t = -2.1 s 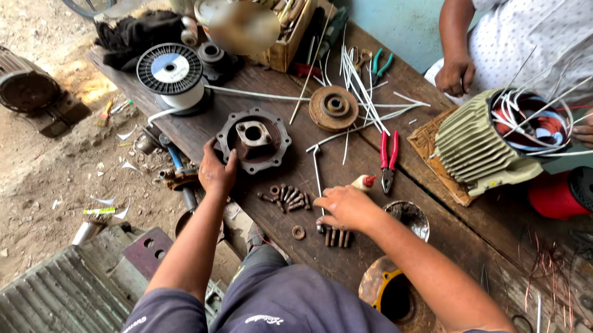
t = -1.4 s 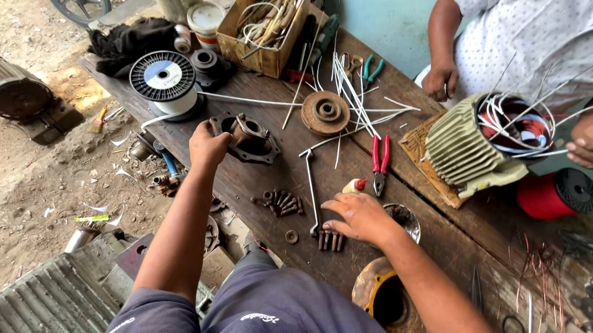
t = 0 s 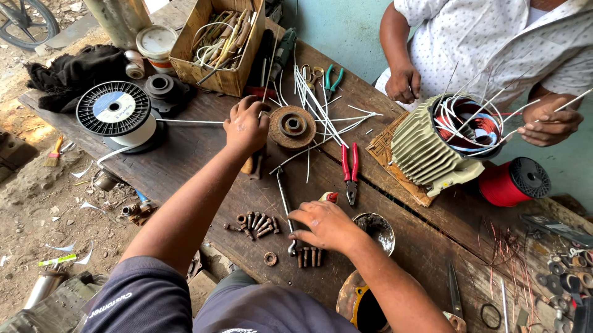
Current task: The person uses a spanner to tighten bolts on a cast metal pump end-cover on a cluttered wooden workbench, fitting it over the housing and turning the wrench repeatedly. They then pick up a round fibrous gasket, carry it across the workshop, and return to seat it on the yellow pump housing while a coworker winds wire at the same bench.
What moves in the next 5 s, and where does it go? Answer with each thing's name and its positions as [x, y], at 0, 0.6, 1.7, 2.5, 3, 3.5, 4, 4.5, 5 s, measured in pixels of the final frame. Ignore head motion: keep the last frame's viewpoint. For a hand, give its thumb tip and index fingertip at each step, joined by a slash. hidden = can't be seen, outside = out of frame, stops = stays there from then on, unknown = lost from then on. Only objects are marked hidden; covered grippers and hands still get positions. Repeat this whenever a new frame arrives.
cast metal pump end-cover: [255, 148] [255, 142] [250, 143] [259, 146] [245, 151] [225, 153] [199, 164] [196, 167] [196, 167]
left hand: [268, 117]/[268, 110] [261, 97]/[247, 88] [263, 98]/[251, 89] [277, 105]/[268, 91] [258, 111]/[251, 96] [224, 129]/[199, 107] [179, 155]/[166, 146] unknown
right hand: [292, 237]/[291, 216] [288, 242]/[285, 218] [257, 226]/[256, 195] [251, 221]/[251, 188] [253, 224]/[254, 191] [268, 241]/[267, 209] [323, 259]/[326, 231] [434, 311]/[449, 294] outside

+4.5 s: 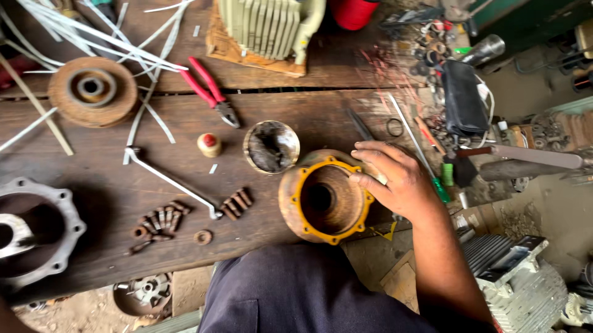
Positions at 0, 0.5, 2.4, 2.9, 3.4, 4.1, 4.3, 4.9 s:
round rusty pump impeller: [93, 91] [93, 91] [93, 91] [92, 89] [53, 141] outside outside outside
right hand: [354, 177]/[357, 154] [446, 188]/[451, 170] [213, 205]/[182, 170] [90, 135]/[49, 85] [102, 173]/[36, 122] outside outside outside

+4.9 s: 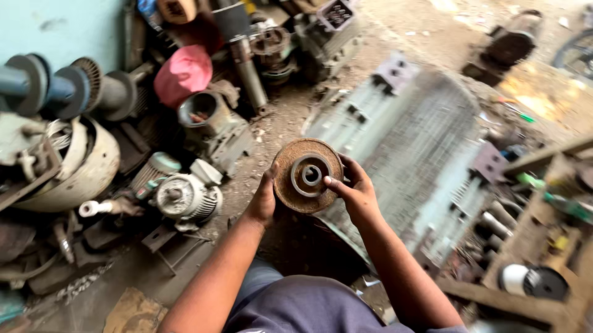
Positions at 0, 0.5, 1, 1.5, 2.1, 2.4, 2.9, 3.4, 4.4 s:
round rusty pump impeller: [308, 176] [179, 102] [215, 35] outside outside outside outside outside outside
left hand: [274, 165]/[299, 160] [163, 104]/[192, 108] [209, 48]/[221, 50] outside/[289, 0] outside outside outside outside outside
right hand: [326, 180]/[333, 156] [212, 116]/[222, 103] [243, 58]/[250, 55] [290, 2]/[310, 6] outside outside outside outside outside

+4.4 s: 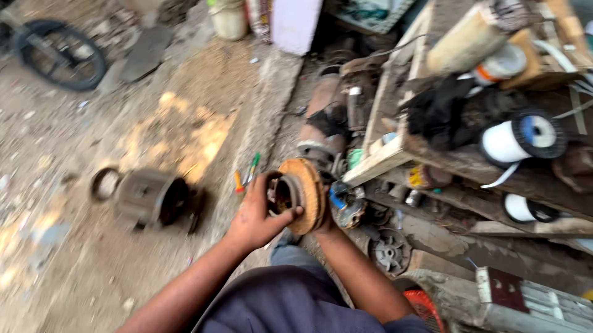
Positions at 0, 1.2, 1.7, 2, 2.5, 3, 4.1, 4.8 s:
round rusty pump impeller: [299, 195] [355, 13] outside outside outside outside outside outside
left hand: [297, 212]/[277, 175] [344, 4]/outside outside outside outside outside outside outside
right hand: [326, 185]/[285, 171] [374, 12]/[364, 4] [392, 2]/outside outside outside outside outside outside

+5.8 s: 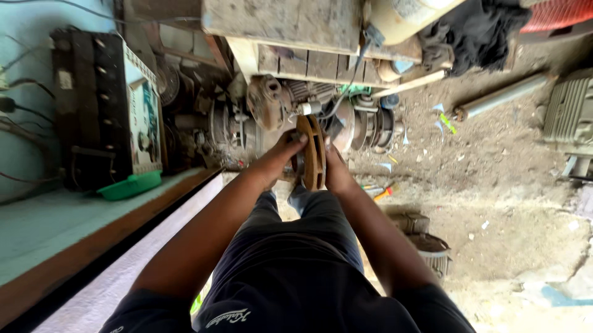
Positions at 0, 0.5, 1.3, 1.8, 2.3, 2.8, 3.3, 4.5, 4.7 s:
round rusty pump impeller: [309, 153] [297, 121] outside [277, 1] [342, 42] outside outside stops
metal-handled hammer: hidden hidden hidden outside outside outside outside [261, 151] [299, 140]
left hand: [305, 133]/[304, 126] [282, 89]/[277, 104] outside outside outside outside outside [262, 182]/[262, 190] [291, 174]/[287, 184]
right hand: [325, 135]/[306, 127] [305, 112]/[300, 92] outside [266, 20]/outside [323, 51]/[333, 32] [289, 27]/[294, 2] [276, 17]/outside [298, 155]/[291, 156] [284, 140]/[275, 139]

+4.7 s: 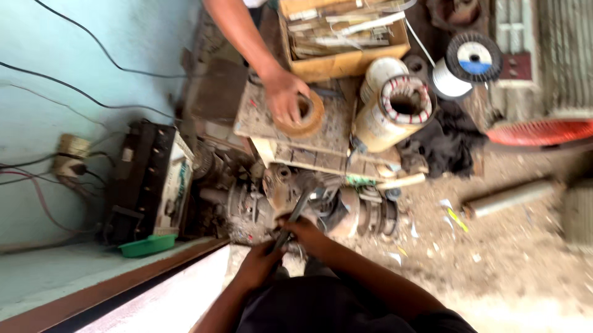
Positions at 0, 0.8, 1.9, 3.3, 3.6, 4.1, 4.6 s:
metal-handled hammer: [292, 219] [320, 199] [321, 175] [578, 283] [589, 242] [590, 194] outside
left hand: [284, 249]/[280, 258] [277, 148]/[239, 105] [274, 149]/[241, 105] [556, 254]/[536, 257] [590, 225]/[579, 224] [569, 179]/[552, 178] [590, 184]/[569, 187]
right hand: [281, 218]/[275, 217] [310, 216]/[318, 202] [313, 194]/[322, 183] [571, 305]/[566, 297] [573, 265]/[575, 265] [580, 210]/[577, 203] outside

